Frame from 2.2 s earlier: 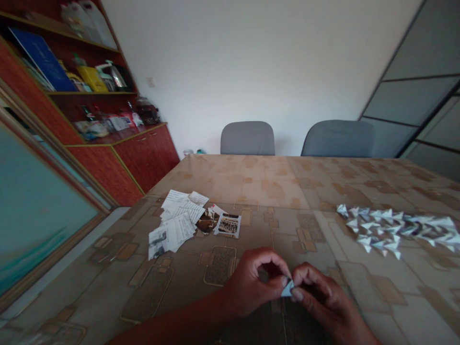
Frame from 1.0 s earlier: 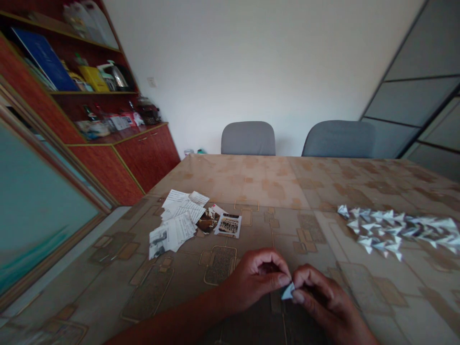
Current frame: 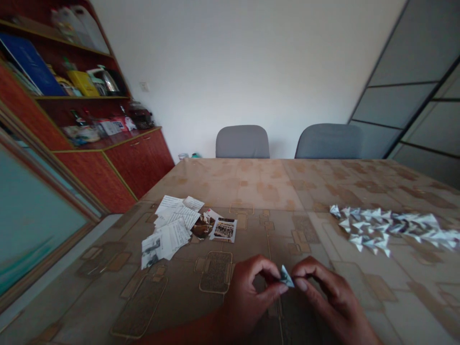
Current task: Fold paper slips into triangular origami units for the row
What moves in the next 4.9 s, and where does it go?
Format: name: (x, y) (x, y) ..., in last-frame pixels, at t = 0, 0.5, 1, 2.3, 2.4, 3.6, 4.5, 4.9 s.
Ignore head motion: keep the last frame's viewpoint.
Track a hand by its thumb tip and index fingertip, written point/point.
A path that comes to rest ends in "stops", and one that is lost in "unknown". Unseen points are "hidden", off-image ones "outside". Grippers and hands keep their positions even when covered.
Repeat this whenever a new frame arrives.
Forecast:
small folded paper origami unit: (286, 278) (287, 280) (286, 279) (287, 276) (287, 275) (287, 273) (289, 285) (290, 288)
left hand: (286, 287)/(279, 285) (289, 291)/(282, 289) (281, 291)/(282, 289) (280, 279)/(285, 282) (280, 279)/(286, 282) (282, 282)/(281, 274) (282, 289)/(280, 273) (285, 294)/(277, 274)
right hand: (298, 281)/(297, 290) (297, 286)/(296, 292) (298, 287)/(295, 292) (292, 282)/(287, 286) (292, 280)/(287, 285) (291, 280)/(297, 289) (300, 285)/(285, 278) (298, 290)/(283, 279)

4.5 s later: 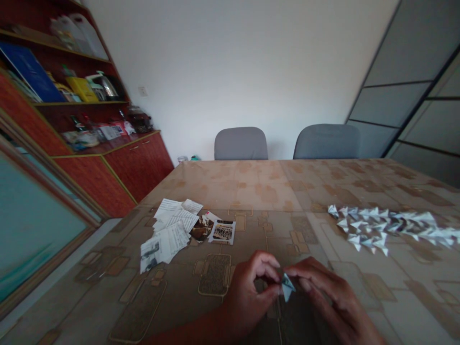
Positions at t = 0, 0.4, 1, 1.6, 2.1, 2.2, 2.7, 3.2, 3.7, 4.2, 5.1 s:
small folded paper origami unit: (287, 286) (288, 289) (289, 292) (289, 299) (287, 295) (288, 295) (286, 286) (291, 289) (288, 294) (286, 290) (284, 293)
left hand: (281, 290)/(278, 274) (283, 295)/(275, 275) (285, 297)/(276, 277) (286, 299)/(276, 282) (290, 295)/(274, 281) (290, 295)/(273, 280) (275, 289)/(275, 284) (279, 285)/(293, 279) (282, 286)/(294, 288) (283, 281)/(290, 292) (284, 286)/(290, 288)
right hand: (298, 286)/(283, 279) (296, 291)/(281, 280) (298, 292)/(284, 285) (300, 297)/(287, 291) (298, 295)/(285, 296) (299, 297)/(283, 295) (298, 298)/(293, 288) (298, 290)/(297, 296) (297, 294)/(296, 303) (299, 290)/(297, 301) (296, 295)/(296, 305)

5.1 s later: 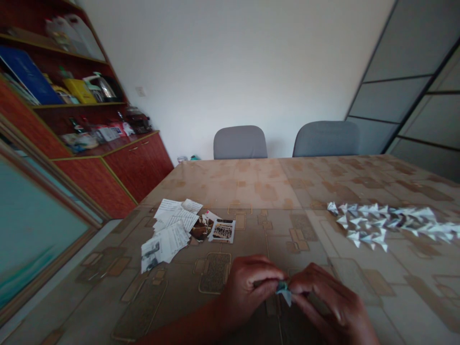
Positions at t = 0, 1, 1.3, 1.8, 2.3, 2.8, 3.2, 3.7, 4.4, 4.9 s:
small folded paper origami unit: (284, 290) (287, 284) (286, 281) (287, 282) (288, 282) (287, 280) (287, 281) (298, 268) (305, 267) (398, 225)
left hand: (284, 283)/(290, 285) (286, 284)/(291, 289) (286, 282)/(283, 297) (286, 284)/(285, 301) (286, 284)/(286, 303) (285, 279)/(283, 299) (284, 280)/(284, 298) (277, 271)/(285, 271) stops
right hand: (296, 291)/(295, 301) (297, 291)/(291, 283) (294, 289)/(288, 283) (292, 288)/(287, 285) (292, 284)/(290, 289) (298, 278)/(293, 280) (296, 279)/(292, 284) (302, 262)/(300, 268) (305, 261)/(302, 267) (408, 231)/(393, 223)

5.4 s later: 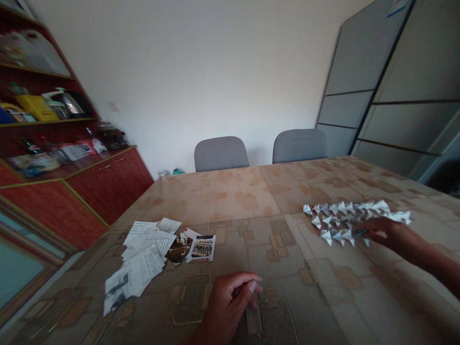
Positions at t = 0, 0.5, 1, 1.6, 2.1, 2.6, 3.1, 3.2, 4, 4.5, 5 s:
small folded paper origami unit: (361, 236) (361, 237) (356, 238) (346, 240) stops
left hand: (255, 282)/(262, 284) (255, 283)/(262, 286) (257, 282)/(265, 286) (239, 275)/(247, 272) (169, 272)/(177, 249) (183, 269)/(188, 248) (180, 246)/(184, 249) (183, 241)/(185, 244) (169, 249)/(174, 234) (167, 243)/(168, 229) (158, 239)/(159, 228)
right hand: (359, 231)/(358, 230) (361, 229)/(360, 228) (323, 239)/(319, 236) (259, 284)/(260, 295) stops

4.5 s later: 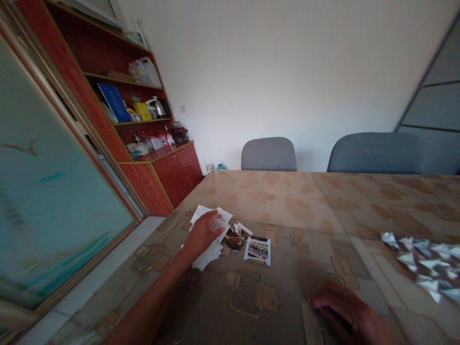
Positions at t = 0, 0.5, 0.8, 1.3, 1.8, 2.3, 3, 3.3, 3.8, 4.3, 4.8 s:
white paper slip with text and gray photo: hidden hidden hidden (196, 237) (196, 232) (204, 219) (315, 308) (314, 333) (314, 327) (320, 325) (319, 330)
left hand: (221, 229)/(222, 218) (215, 224)/(215, 215) (204, 229)/(205, 229) (198, 238)/(195, 221) (190, 222)/(190, 221) (199, 214)/(198, 221) (315, 320)/(316, 323) (301, 327)/(293, 330) (305, 330)/(296, 338) (285, 313)/(301, 311) (305, 334)/(299, 332)
right hand: (318, 307)/(316, 316) (319, 307)/(320, 320) (319, 307)/(316, 317) (318, 308)/(316, 317) (319, 308)/(317, 318) (319, 308)/(317, 320) (335, 312)/(332, 322) (337, 344)/outside (332, 342)/outside (332, 310)/(326, 309) outside/(321, 335)

